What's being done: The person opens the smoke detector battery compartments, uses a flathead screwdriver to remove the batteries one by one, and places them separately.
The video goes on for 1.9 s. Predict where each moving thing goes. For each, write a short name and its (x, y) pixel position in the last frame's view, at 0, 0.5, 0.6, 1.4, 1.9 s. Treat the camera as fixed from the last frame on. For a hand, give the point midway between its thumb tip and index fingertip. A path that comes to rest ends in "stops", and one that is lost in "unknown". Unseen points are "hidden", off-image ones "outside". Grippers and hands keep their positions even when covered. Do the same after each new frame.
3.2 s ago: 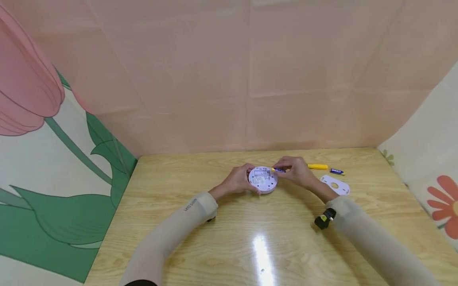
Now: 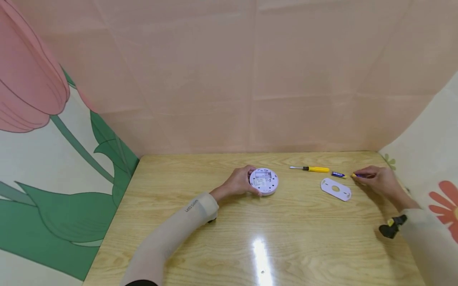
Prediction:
right hand: (364, 176) (364, 177) (364, 176) (363, 172) (356, 171)

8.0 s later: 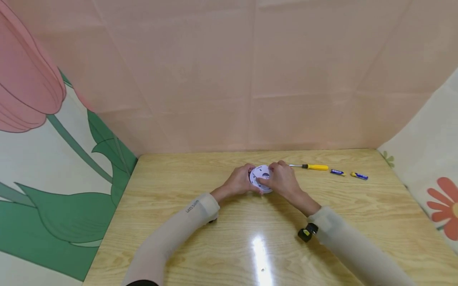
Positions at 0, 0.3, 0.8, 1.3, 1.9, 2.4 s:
right hand: (272, 177) (272, 178) (272, 178) (272, 177) (276, 170) (284, 173)

